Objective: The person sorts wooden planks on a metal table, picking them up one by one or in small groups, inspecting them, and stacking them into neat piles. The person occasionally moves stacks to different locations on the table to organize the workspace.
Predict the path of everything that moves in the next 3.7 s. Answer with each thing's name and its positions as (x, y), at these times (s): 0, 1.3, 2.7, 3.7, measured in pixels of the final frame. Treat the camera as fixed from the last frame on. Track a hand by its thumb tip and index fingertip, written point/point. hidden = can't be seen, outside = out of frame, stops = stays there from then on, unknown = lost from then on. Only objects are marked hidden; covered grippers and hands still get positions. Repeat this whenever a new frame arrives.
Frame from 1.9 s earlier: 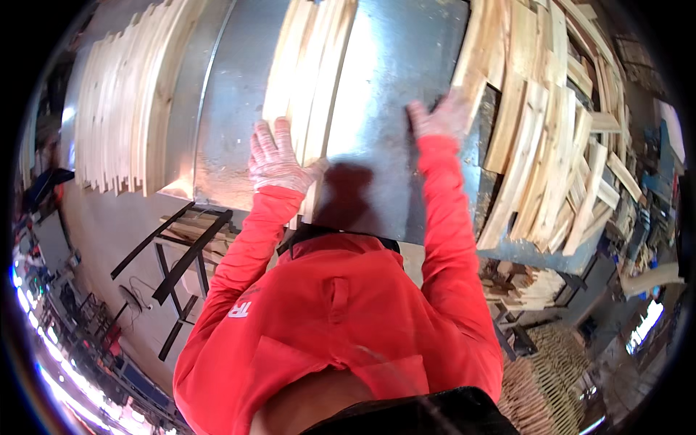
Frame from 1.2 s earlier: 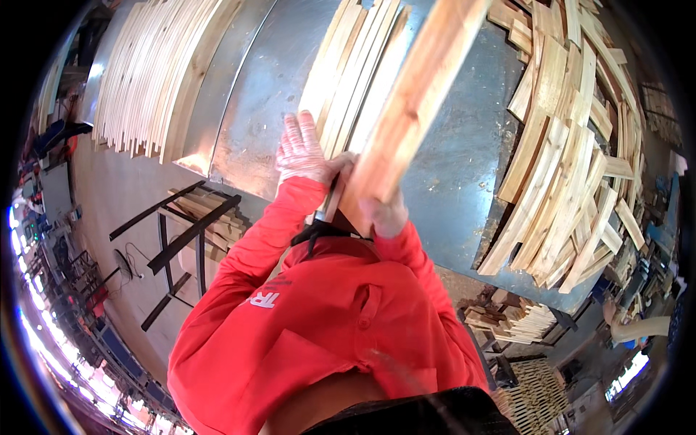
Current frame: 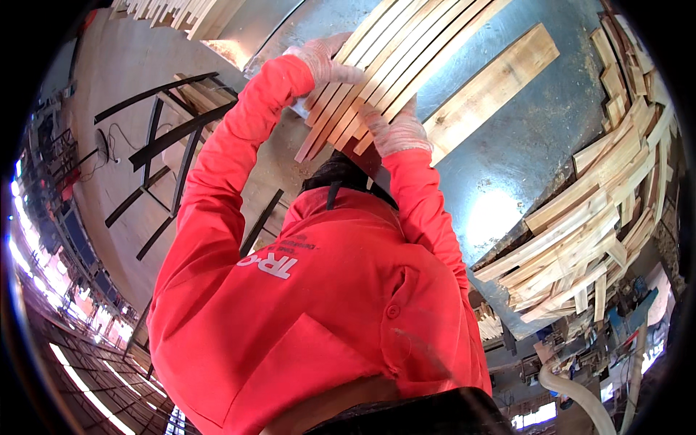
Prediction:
bundle of pale wooden planks: (397, 60) (532, 108) (505, 130) outside
knotty tan plank: (478, 96) (478, 96) (478, 96) (434, 55)
left hand: (362, 74)/(359, 38) (369, 25)/outside (509, 114)/(513, 97) (272, 38)/outside
right hand: (361, 113)/(420, 93) (496, 151)/(557, 152) (553, 197)/(525, 145) (339, 49)/(397, 20)

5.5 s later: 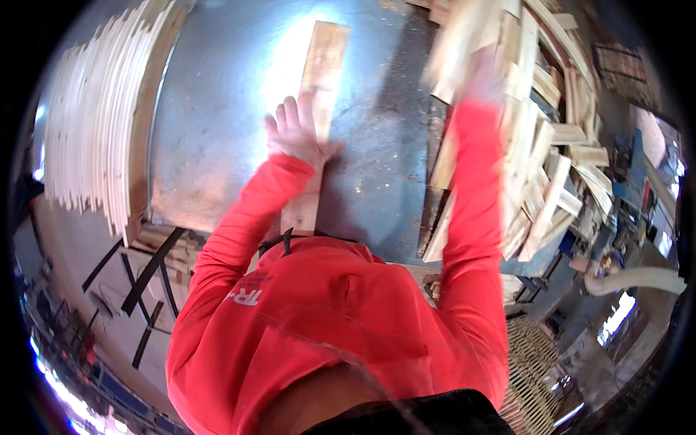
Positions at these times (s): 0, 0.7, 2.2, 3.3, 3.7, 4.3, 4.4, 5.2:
light knotty plank: (459, 46) (367, 128) (501, 290) (489, 297) hidden hidden hidden hidden
bunch of light wooden planks: hidden hidden (531, 196) (505, 225) (492, 237) (404, 160) (407, 164) (380, 174)
pinkish pale plank: hidden hidden hidden hidden (525, 228) (502, 169) (500, 169) (396, 166)
left hand: (343, 150)/(314, 104) (358, 144)/(370, 126) (503, 237)/(518, 215) (464, 168)/(455, 148) (471, 278)/(468, 248) (401, 197)/(395, 168) (404, 199)/(398, 175) (383, 188)/(379, 176)
right hand: (471, 79)/(479, 67) (365, 208)/(370, 186) (447, 295)/(453, 294) (486, 296)/(478, 298) (516, 270)/(527, 256) (471, 222)/(496, 203) (471, 214)/(489, 191) (421, 200)/(452, 175)

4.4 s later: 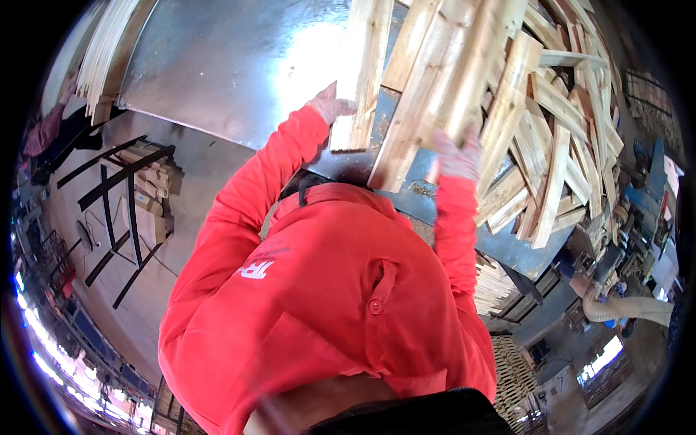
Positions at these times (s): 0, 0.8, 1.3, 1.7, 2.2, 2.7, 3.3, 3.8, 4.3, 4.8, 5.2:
bunch of light wooden planks: (363, 67) (329, 78) (321, 52) (307, 20) (294, 30) (312, 20) (318, 6) (312, 12) (314, 10) (311, 13) (286, 24)
pinkish pale plank: (473, 71) (330, 41) (304, 27) hidden hidden hidden hidden hidden hidden hidden hidden
pale yellow plank: hidden (465, 72) (373, 9) hidden hidden hidden hidden hidden hidden hidden hidden
yellowish knotty plank: hidden hidden (428, 8) outside (405, 14) hidden hidden hidden hidden hidden hidden
left hand: (353, 105)/(353, 83) (327, 85)/(332, 81) (301, 57)/(312, 60) (287, 63)/(257, 41) (278, 55)/(263, 42) (298, 64)/(260, 32) (293, 71)/(260, 33) (301, 82)/(264, 40) (295, 75)/(264, 34) (289, 69)/(260, 26) (238, 39)/(268, 31)
right hand: (436, 130)/(468, 117) (366, 96)/(412, 78) (364, 88)/(403, 55) (382, 34)/(440, 30) (396, 67)/(374, 47) (379, 54)/(426, 41) (391, 35)/(397, 20) (360, 5)/outside (381, 63)/(378, 44) (324, 96)/(310, 89) (292, 30)/(296, 24)

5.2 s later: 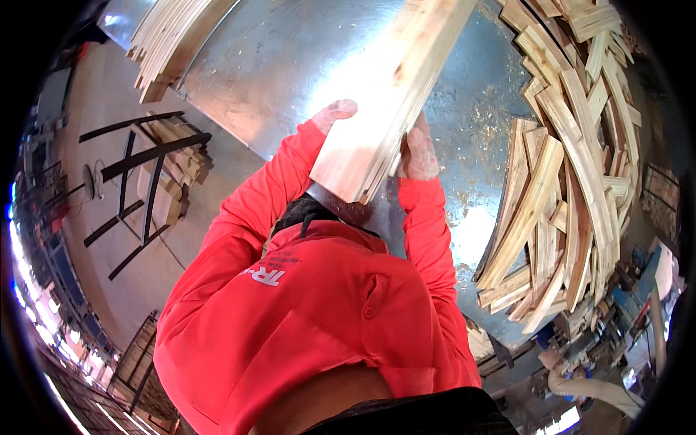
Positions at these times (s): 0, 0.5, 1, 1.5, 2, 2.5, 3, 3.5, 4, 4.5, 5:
bunch of light wooden planks: (394, 92) (361, 81) (305, 34) (260, 22) (261, 30) (256, 17) outside (239, 8) stops
orange-brown plank: hidden hidden hidden hidden (264, 37) (291, 35) (157, 89) (251, 30) (288, 45) (242, 60) (242, 60)
wide cream plank: hidden hidden hidden hidden hidden hidden hidden hidden (544, 133) (535, 122) (453, 119)
left hand: (357, 105)/(379, 98) (304, 81)/(325, 78) (217, 63)/(250, 50) (224, 70)/(216, 34) (191, 99)/(202, 106) (237, 113)/(219, 101) (102, 240)/(108, 236) (217, 138)/(182, 77) (240, 95)/(229, 84) (453, 159)/(444, 138) (459, 138)/(450, 137)
right hand: (419, 131)/(408, 103) (378, 94)/(392, 71) (327, 54)/(334, 59) (318, 22)/(317, 31) (265, 4)/(282, 5) (305, 25)/(307, 37) (248, 13)/(278, 13) (250, 86)/(256, 33) (504, 184)/(545, 181) (519, 175)/(548, 165) (579, 151)/(601, 128)

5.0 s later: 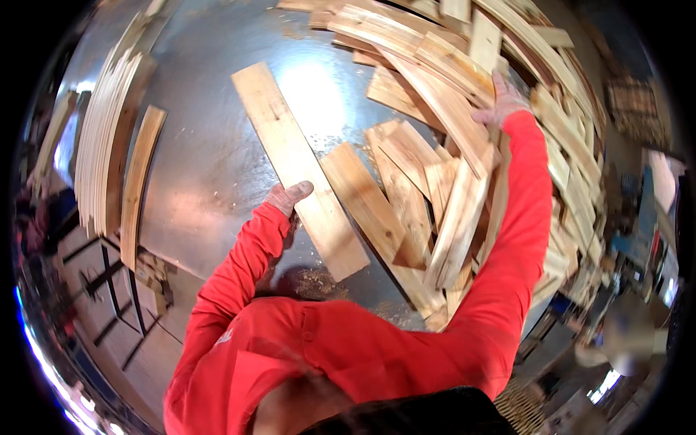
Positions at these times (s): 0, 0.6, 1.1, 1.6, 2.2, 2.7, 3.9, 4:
wide cream plank: (296, 169) (290, 167) (152, 166) (133, 190) stops
bunch of reddish and pale planks: (462, 212) (367, 170) (348, 164) (340, 194) (264, 182) (282, 163) (297, 184) (298, 193)
thin pale plank: hidden hidden hidden hidden hidden hidden (438, 181) (394, 194)
left hand: (307, 185)/(308, 184) (292, 188)/(293, 178) (130, 213)/(122, 201) (269, 150)/(293, 148) (263, 209)/(259, 193) (289, 207)/(287, 192) (289, 201)/(284, 187) (287, 199)/(284, 187)
right hand: (481, 115)/(499, 71) (333, 211)/(370, 175) (311, 197)/(329, 175) (322, 160)/(318, 156) (277, 137)/(328, 111) (332, 192)/(352, 147) (409, 182)/(458, 169) (379, 192)/(425, 166)

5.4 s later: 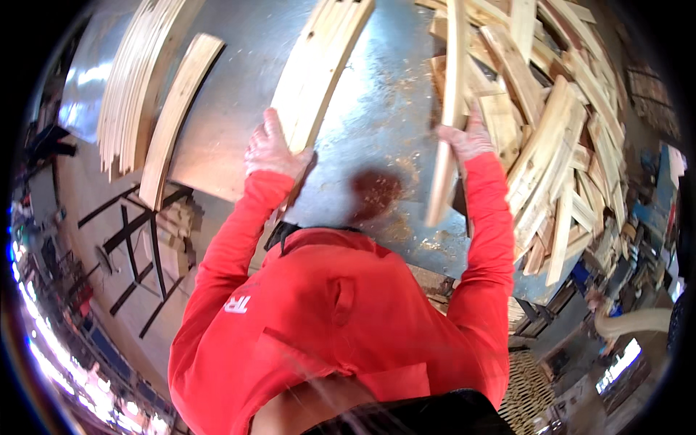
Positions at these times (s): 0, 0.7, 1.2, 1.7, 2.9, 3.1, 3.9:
wide cream plank: (174, 112) (174, 112) (174, 112) (196, 93) (166, 243) (164, 233) hidden
bunch of reddish and pale planks: (312, 87) (318, 116) (323, 85) (297, 78) (229, 28) (216, 26) hidden
left hand: (308, 149)/(266, 110) (273, 128)/(311, 116) (293, 134)/(292, 134) (194, 124)/(183, 112) (161, 242)/(160, 250) (171, 232)/(168, 237) (274, 206)/(282, 192)
right hand: (437, 125)/(465, 101) (344, 123)/(337, 101) (294, 139)/(350, 93) (279, 134)/(326, 91) (240, 45)/(231, 29) (205, 52)/(215, 45) (491, 201)/(527, 193)

